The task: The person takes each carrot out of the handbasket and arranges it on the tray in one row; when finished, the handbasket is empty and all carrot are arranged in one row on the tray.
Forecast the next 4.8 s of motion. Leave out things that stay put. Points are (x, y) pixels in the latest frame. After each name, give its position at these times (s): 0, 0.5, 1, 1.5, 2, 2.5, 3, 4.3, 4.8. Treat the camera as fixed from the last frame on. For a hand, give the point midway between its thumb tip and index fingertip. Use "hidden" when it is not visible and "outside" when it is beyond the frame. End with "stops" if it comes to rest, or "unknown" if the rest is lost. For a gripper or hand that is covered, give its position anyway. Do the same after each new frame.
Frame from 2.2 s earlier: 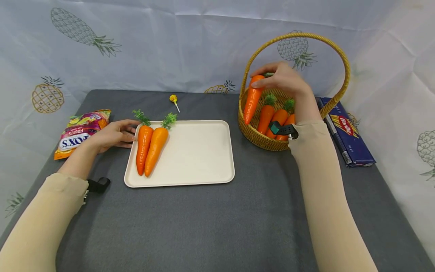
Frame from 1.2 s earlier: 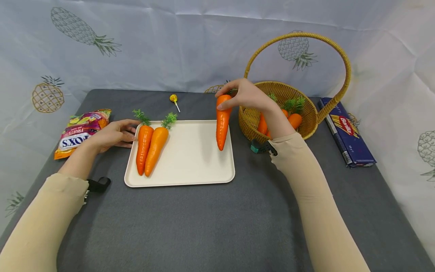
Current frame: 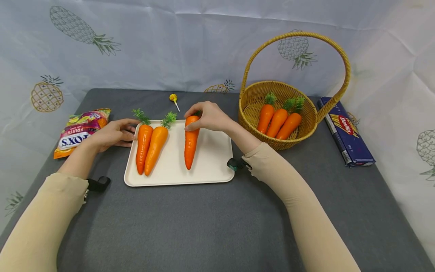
orange toy carrot with green top: (191, 141) (179, 143) (172, 146) (170, 149) stops
right hand: (184, 122) (173, 125) (167, 129) (165, 131) (164, 132) (166, 134) (167, 134) (177, 112) (193, 92)

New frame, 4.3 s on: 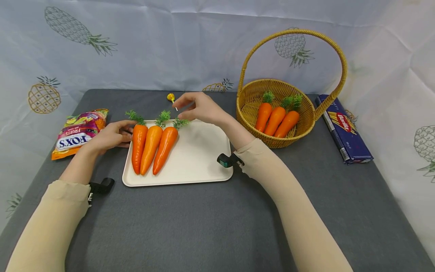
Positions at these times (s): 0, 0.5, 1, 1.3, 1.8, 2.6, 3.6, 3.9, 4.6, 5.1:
right hand: (174, 111) (190, 92) (214, 73) (230, 65) (255, 61) (271, 75) (267, 93) (265, 96) (260, 103) (257, 105)

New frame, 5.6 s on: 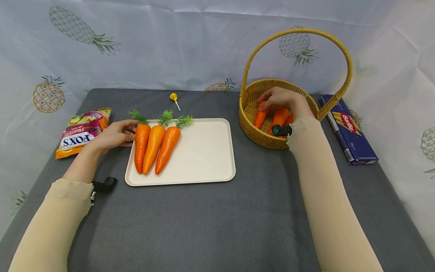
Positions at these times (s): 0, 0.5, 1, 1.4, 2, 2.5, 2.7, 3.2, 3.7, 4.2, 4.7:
orange toy carrot with green top: (262, 115) (262, 114) (263, 111) (266, 106) (259, 98) (247, 109) (241, 115) (227, 124) (215, 131) (203, 140) (194, 147)
right hand: (259, 105) (258, 103) (261, 100) (267, 91) (262, 80) (246, 89) (239, 95) (224, 106) (211, 113) (199, 122) (188, 130)

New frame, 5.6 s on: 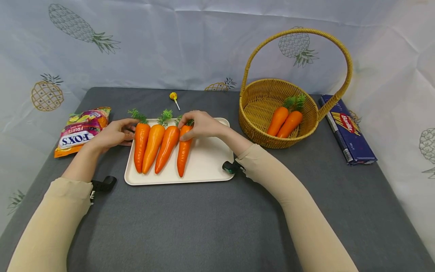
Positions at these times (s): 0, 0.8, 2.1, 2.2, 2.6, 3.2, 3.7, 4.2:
right hand: (178, 134) (176, 135) (181, 131) (182, 130) (186, 125) (191, 116) (199, 100) (212, 87)

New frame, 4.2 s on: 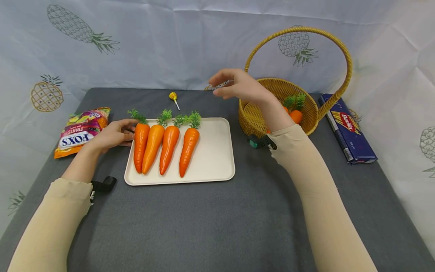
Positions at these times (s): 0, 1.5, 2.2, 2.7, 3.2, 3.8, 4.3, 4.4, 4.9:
orange toy carrot with green top: (285, 110) (285, 110) (285, 110) (285, 110) (285, 110) (274, 120) (269, 120) stops
right hand: (211, 87) (266, 84) (278, 91) (280, 97) (275, 102) (271, 108) (270, 111) stops

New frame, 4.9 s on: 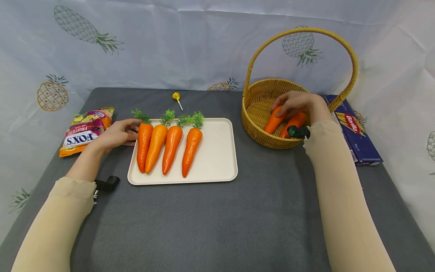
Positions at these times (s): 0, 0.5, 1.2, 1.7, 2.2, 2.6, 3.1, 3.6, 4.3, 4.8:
orange toy carrot with green top: (275, 119) (275, 118) (274, 107) (270, 98) (252, 111) (242, 118) (230, 129) (219, 140) (209, 149) (206, 151)
right hand: (274, 112) (276, 110) (281, 95) (277, 85) (257, 95) (246, 103) (233, 114) (219, 125) (207, 135) (205, 138)

